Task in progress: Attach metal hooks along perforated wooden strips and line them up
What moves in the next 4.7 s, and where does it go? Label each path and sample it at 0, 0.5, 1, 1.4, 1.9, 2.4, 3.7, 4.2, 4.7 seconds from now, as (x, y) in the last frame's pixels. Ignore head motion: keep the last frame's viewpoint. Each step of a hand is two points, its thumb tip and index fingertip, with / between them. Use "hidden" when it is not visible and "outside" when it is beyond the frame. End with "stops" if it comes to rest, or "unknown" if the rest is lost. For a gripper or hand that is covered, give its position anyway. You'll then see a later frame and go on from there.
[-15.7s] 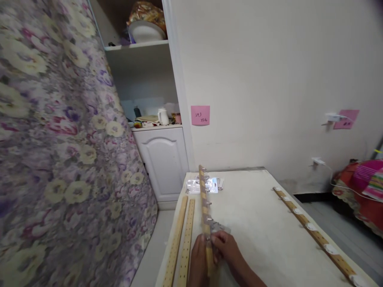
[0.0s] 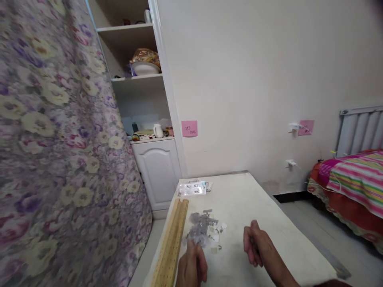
perforated wooden strip: (176, 242) (176, 242) (176, 242) (176, 242) (176, 242) (176, 242) (178, 236) (184, 230) (234, 263)
left hand: (188, 240)/(203, 271) (189, 213)/(199, 238) (190, 214)/(200, 238) (190, 217)/(199, 241) unknown
right hand: (251, 221)/(247, 252) (246, 204)/(243, 233) unknown

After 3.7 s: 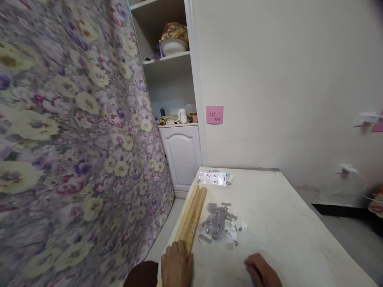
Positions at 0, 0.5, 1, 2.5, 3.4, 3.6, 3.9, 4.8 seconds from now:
perforated wooden strip: (193, 223) (200, 219) (255, 270) (263, 278) (258, 280) stops
small adhesive metal hook: (232, 246) (232, 246) (232, 246) (232, 246) (233, 240) (231, 240) (231, 241) (239, 275)
left hand: (187, 254)/(185, 248) (190, 248)/(187, 250) outside/(217, 269) (213, 276)/(216, 257) (208, 274)/(218, 261) (208, 275)/(217, 261) (209, 276)/(217, 260) (234, 268)/(234, 282)

